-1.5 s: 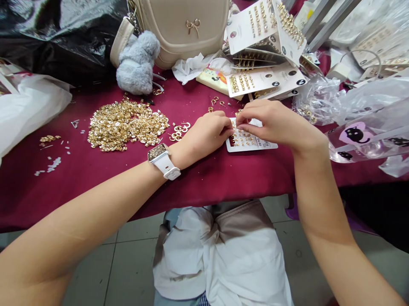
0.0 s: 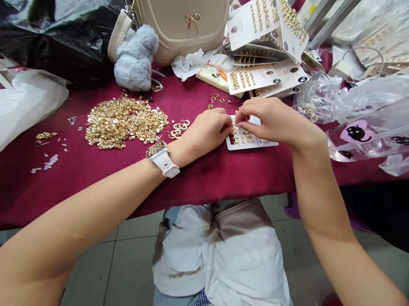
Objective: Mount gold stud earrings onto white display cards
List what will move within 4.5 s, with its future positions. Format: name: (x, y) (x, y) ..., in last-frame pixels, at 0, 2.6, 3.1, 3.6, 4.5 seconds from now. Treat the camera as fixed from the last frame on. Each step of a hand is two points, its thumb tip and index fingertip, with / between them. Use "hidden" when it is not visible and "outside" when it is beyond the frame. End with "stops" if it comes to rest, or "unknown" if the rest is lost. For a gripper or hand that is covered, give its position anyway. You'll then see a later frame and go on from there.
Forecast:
left hand: (229, 129)/(227, 132) (231, 135)/(224, 138) (231, 134)/(225, 137) (235, 135)/(227, 138) (235, 135)/(229, 138)

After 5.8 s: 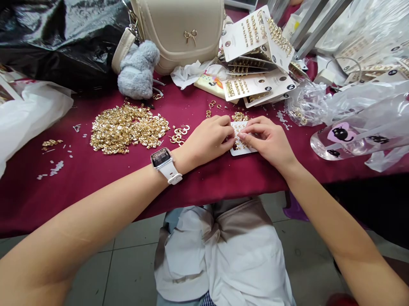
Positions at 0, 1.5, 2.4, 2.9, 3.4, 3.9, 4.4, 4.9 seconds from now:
right hand: (238, 135)/(238, 135) (238, 137)/(238, 138) (249, 123)/(250, 131) (240, 130)/(241, 134) (244, 130)/(246, 136) (243, 136)/(235, 141) (244, 132)/(235, 137) (243, 135)/(237, 138)

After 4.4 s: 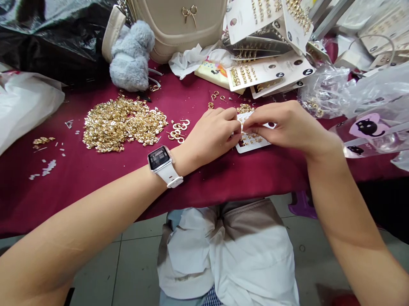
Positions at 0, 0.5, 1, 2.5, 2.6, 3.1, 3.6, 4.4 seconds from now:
right hand: (251, 126)/(240, 132) (250, 130)/(243, 134) (249, 130)/(242, 132) (247, 129)/(244, 134) (248, 128)/(245, 131) (253, 119)/(245, 122) (250, 119)/(245, 127) (250, 120)/(249, 129)

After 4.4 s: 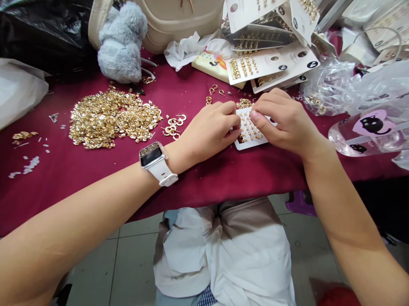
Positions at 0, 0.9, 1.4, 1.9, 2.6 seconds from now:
right hand: (249, 115)/(248, 125) (268, 128)/(262, 114) (255, 136)/(252, 139) (255, 136)/(248, 138) (255, 136)/(246, 137)

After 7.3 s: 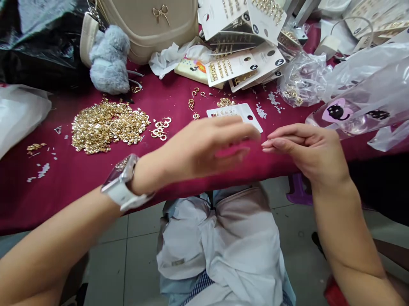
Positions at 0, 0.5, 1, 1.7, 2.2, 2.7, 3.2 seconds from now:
white earring display card: (235, 115) (231, 120) (229, 121) stops
left hand: (244, 149)/(256, 143) (219, 133)/(218, 134) (224, 133)/(221, 133) (222, 133)/(216, 136) (222, 133)/(218, 137) stops
right hand: (268, 141)/(270, 136) (231, 129)/(228, 133) (231, 131)/(229, 134) (230, 131)/(228, 136) (231, 130)/(230, 137) (233, 128)/(232, 136) (237, 129)/(232, 139)

